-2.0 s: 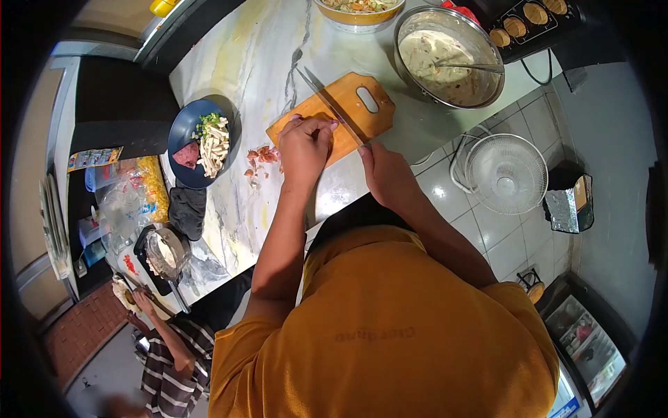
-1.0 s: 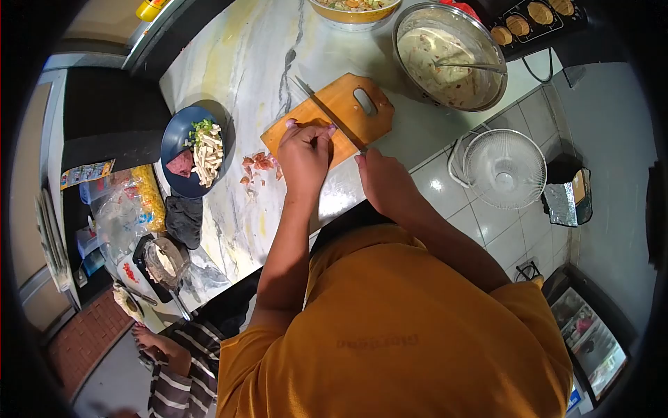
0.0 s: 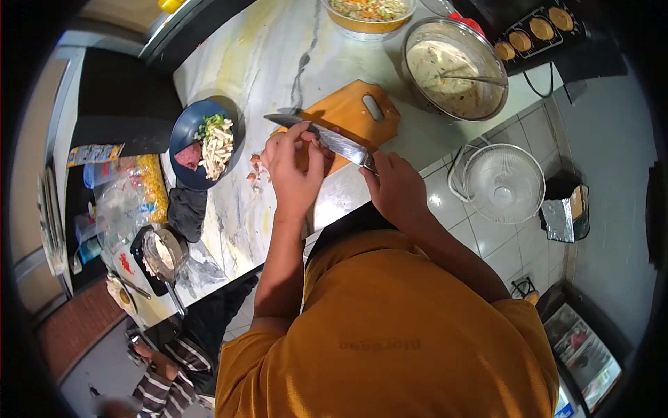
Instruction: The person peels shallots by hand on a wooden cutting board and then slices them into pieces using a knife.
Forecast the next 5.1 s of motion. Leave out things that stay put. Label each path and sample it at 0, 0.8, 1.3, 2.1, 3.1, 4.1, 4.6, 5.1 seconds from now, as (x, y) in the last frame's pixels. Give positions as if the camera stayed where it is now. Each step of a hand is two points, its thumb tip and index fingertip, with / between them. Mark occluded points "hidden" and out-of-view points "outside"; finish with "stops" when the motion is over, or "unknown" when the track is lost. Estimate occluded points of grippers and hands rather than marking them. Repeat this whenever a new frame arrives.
large kitchen knife: (332, 141) (259, 174) (322, 120) (274, 153) stops
small purple shallot: hidden hidden (325, 153) (319, 156) (308, 158) (310, 157) (314, 166) (320, 146)
left hand: (312, 143)/(305, 125) (255, 181)/(244, 168) (322, 161)/(320, 148) (311, 162)/(311, 157) (297, 161)/(298, 156) (307, 164)/(303, 159) (308, 172)/(305, 170) (267, 165)/(262, 165)
right hand: (365, 171)/(378, 163) (347, 183)/(356, 174) (374, 148)/(384, 137) (320, 168)/(315, 152) (313, 165)/(303, 152) (316, 148)/(307, 164) (314, 159)/(319, 175) (318, 143)/(310, 147)

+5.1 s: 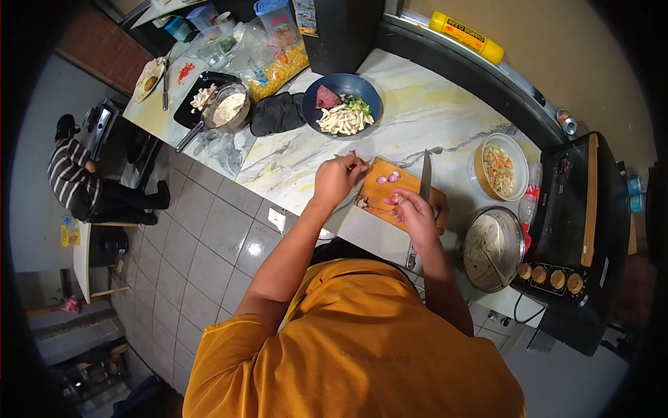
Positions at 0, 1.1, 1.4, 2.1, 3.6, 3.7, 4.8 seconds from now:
small purple shallot: (398, 199) (403, 190) (408, 188) (402, 190) (391, 189) (393, 188) (402, 187)
left hand: (363, 169)/(359, 165) (396, 195)/(398, 186) (399, 197)/(404, 186) (399, 192)/(402, 185) (388, 187)/(394, 183) (389, 187)/(394, 179) (394, 186)/(392, 176)
right hand: (400, 197)/(392, 192) (409, 195)/(404, 181) (411, 195)/(408, 179) (402, 197)/(402, 181) (396, 196)/(396, 186) (397, 195)/(397, 186) (400, 194)/(404, 188)

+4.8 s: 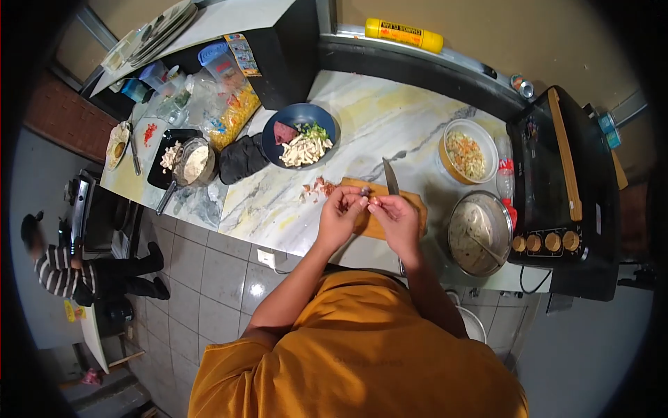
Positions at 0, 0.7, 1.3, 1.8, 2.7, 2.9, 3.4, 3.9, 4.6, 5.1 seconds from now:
small purple shallot: (372, 201) (375, 201) (373, 198) (380, 198) (385, 193) (385, 194) (387, 196) (386, 200) stops
left hand: (364, 202)/(360, 193) (335, 186)/(336, 188) (362, 198)/(363, 187) (373, 201)/(375, 189) (372, 193)/(372, 183) (379, 198)/(381, 187) (382, 202)/(386, 191) (380, 204)/(382, 196) (376, 204)/(373, 199) (377, 205)/(373, 200)
right hand: (371, 208)/(374, 201) (373, 207)/(376, 199) (375, 203)/(375, 190) (380, 203)/(382, 188) (382, 199)/(389, 184) (385, 202)/(393, 183) (385, 204)/(394, 183) (385, 206)/(386, 192) (384, 208)/(383, 196) (383, 210)/(382, 199)

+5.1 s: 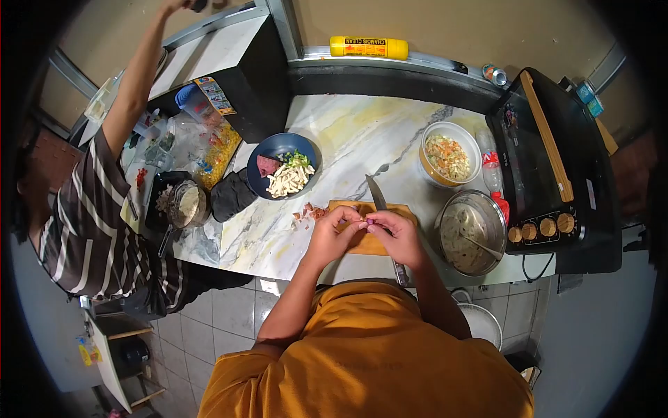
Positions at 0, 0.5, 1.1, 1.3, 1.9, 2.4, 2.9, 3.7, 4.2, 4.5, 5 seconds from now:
small purple shallot: (369, 222) (370, 215) (367, 217) (365, 217) (368, 215) (369, 215) (367, 215) (358, 225) (345, 234) (339, 238) (339, 235)
left hand: (363, 225)/(358, 220) (361, 220)/(357, 212) (357, 218)/(354, 207) (358, 217)/(354, 208) (366, 219)/(362, 209) (364, 219)/(361, 214) (363, 219)/(361, 214) (354, 226)/(351, 222) (341, 239)/(340, 236) (333, 240)/(333, 237) (335, 235)/(334, 234)
right hand: (370, 228)/(367, 217) (371, 220)/(369, 211) (369, 224)/(369, 214) (367, 224)/(368, 214) (369, 222)/(369, 212) (370, 222)/(369, 210) (369, 221)/(369, 211) (364, 228)/(361, 217) (351, 241)/(346, 230) (340, 241)/(338, 231) (341, 240)/(339, 229)

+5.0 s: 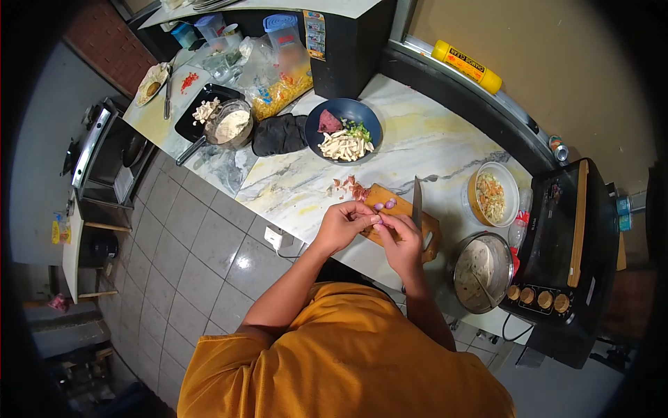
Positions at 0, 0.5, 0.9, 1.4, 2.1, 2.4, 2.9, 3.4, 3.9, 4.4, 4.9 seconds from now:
small purple shallot: (378, 219) (377, 210) (382, 205) (389, 201) (391, 213) (394, 214) stops
left hand: (374, 218)/(373, 216) (372, 211)/(369, 213) (374, 207)/(371, 205) (373, 200)/(374, 202) (385, 216)/(387, 212) (387, 212)/(389, 212) (369, 196)/(368, 194) (362, 190)/(360, 187) (394, 211)/(396, 213) (392, 213)/(390, 211) (366, 195)/(363, 196)
right hand: (379, 225)/(382, 214) (376, 215)/(380, 206) (382, 210)/(383, 198) (392, 211)/(395, 195) (388, 221)/(394, 208) (392, 222)/(398, 210) (400, 220)/(405, 209) (400, 215)/(402, 206) (397, 217)/(404, 208) (396, 217)/(404, 209) (398, 219)/(401, 204)

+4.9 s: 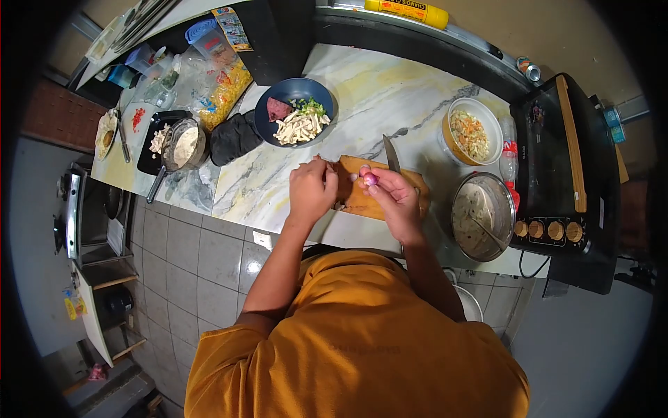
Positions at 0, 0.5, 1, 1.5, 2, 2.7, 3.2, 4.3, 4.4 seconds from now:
left hand: (332, 171)/(330, 173) (355, 182)/(356, 175) (364, 192)/(366, 180) (360, 189)/(363, 180) (356, 185)/(355, 181) (364, 189)/(364, 180) (361, 192)/(359, 184) (361, 192)/(359, 191) (356, 188)/(353, 187)

